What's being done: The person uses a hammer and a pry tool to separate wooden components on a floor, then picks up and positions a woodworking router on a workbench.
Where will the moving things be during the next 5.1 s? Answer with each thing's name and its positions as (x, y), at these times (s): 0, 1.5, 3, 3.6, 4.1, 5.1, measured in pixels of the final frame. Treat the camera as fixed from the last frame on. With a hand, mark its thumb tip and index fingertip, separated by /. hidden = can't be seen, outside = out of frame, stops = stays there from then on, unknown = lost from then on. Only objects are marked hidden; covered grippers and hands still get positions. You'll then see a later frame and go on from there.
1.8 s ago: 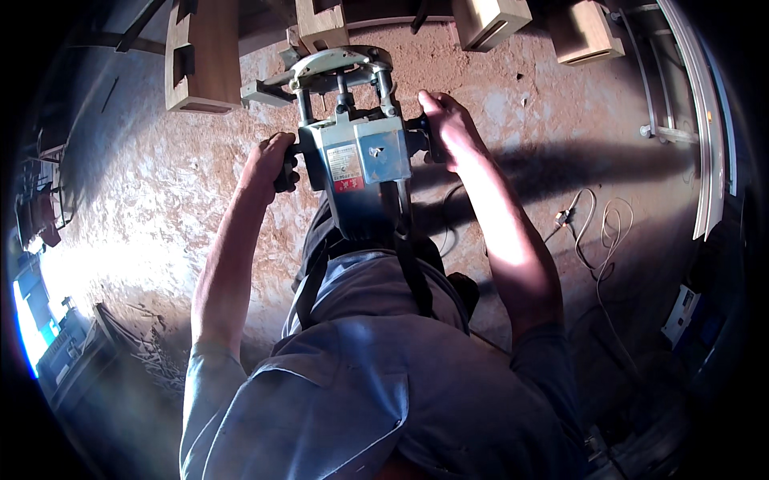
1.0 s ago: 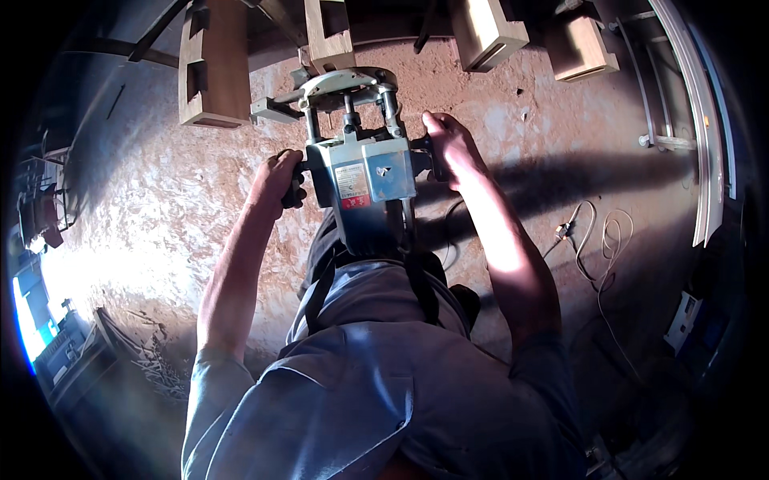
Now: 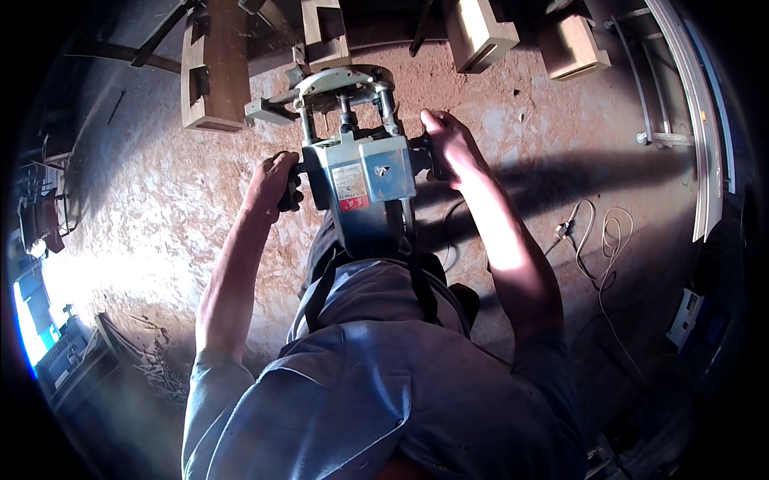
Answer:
blue plunge router: (357, 163) (359, 156) (394, 230) (471, 202) (471, 187) (465, 158)
left hand: (293, 154)/(298, 166) (280, 150)/(288, 163) (325, 215)/(328, 222) (404, 181)/(403, 184) (407, 158)/(407, 171) (405, 138)/(406, 148)
right hand: (424, 112)/(423, 120) (438, 98)/(432, 112) (456, 171)/(452, 171) (531, 161)/(523, 168) (531, 141)/(524, 142) (529, 121)/(518, 126)

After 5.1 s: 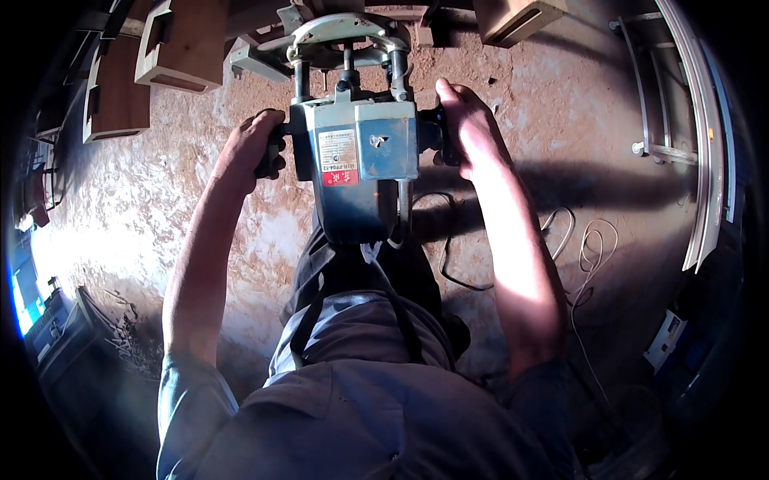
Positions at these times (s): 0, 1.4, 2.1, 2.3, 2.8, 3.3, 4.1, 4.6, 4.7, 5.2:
right hand: (442, 83)/(439, 96) (442, 74)/(437, 88) (440, 74)/(435, 91) (440, 72)/(435, 89) (439, 73)/(436, 88) (441, 77)/(440, 89) (443, 79)/(441, 90) (445, 76)/(443, 87) (447, 75)/(443, 87) (451, 70)/(446, 84)

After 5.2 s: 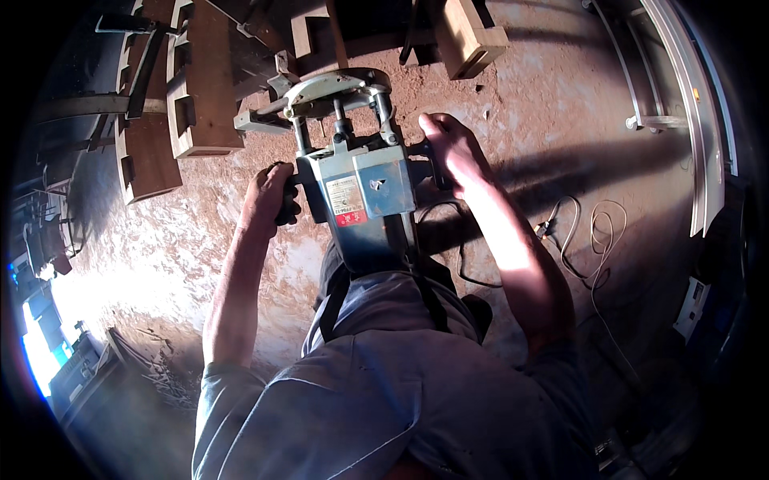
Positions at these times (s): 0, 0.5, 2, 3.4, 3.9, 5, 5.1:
blue plunge router: (353, 178) (352, 177) (350, 176) (460, 188) (463, 159) (459, 149) (459, 148)
left hand: (288, 164)/(293, 176) (282, 164)/(291, 176) (276, 164)/(286, 174) (393, 160)/(393, 173) (399, 140)/(401, 151) stops
right hand: (422, 117)/(423, 124) (428, 114)/(425, 126) (430, 108)/(425, 125) (525, 147)/(520, 154) (524, 114)/(517, 118) (520, 103)/(510, 108) (519, 104)/(510, 110)

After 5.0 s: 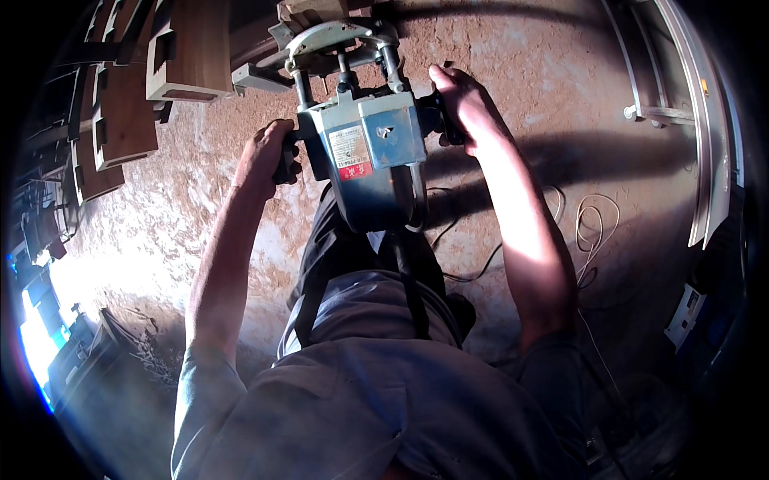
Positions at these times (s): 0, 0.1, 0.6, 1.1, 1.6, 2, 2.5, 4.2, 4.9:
left hand: (287, 122)/(293, 134) (287, 123)/(295, 133) (287, 120)/(293, 134) (286, 125)/(294, 134) (286, 124)/(294, 135) (289, 124)/(295, 137) (289, 124)/(296, 135) (271, 121)/(283, 137) (269, 120)/(280, 136)
right hand: (432, 68)/(433, 78) (432, 69)/(433, 79) (430, 66)/(428, 77) (428, 67)/(426, 82) (431, 66)/(429, 82) (432, 67)/(430, 80) (432, 70)/(429, 84) (450, 53)/(441, 74) (457, 49)/(446, 72)

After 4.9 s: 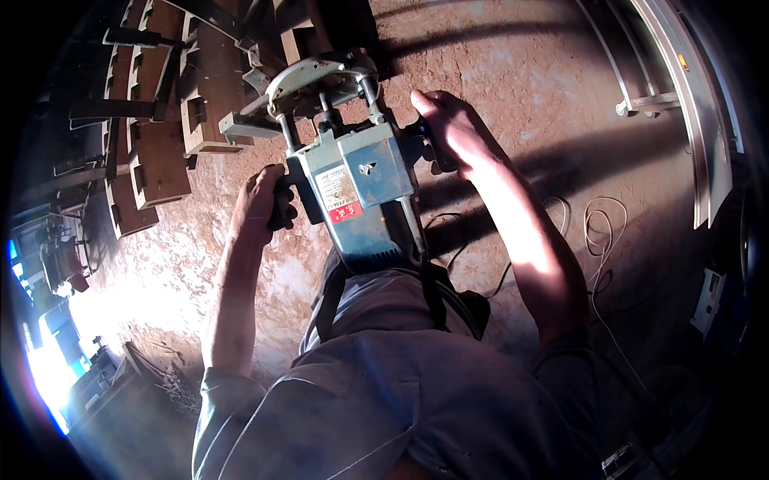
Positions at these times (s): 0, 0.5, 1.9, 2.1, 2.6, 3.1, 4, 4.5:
blue plunge router: (345, 168) (342, 166) (361, 287) (340, 297) (325, 322) (345, 360) (382, 407) (418, 463)
left hand: (277, 166)/(288, 178) (275, 166)/(286, 178) (317, 251)/(316, 260) (307, 255)/(305, 262) (300, 264)/(302, 269) (322, 296)/(322, 304) (388, 348)/(377, 350) (460, 437)/(452, 429)
right hand: (414, 90)/(413, 109) (413, 89)/(413, 110) (413, 319)/(449, 273) (386, 330)/(429, 291) (356, 364)/(406, 331) (358, 402)/(412, 377) (403, 433)/(412, 422) (410, 473)/(409, 457)

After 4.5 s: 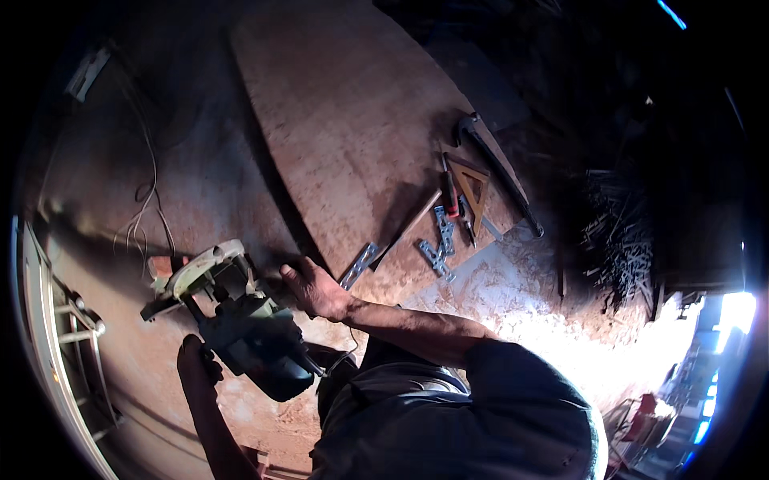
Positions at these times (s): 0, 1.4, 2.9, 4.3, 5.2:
blue plunge router: (243, 326) (354, 137) (413, 169) (413, 169) hidden
left hand: (192, 335)/(202, 348) (307, 111)/(285, 115) (437, 384)/(432, 382) (423, 402)/(417, 403) (601, 274)/(603, 270)
right hand: (282, 268)/(291, 273) (522, 153)/(489, 151) (422, 353)/(414, 392) (422, 400)/(421, 423) (627, 263)/(620, 268)

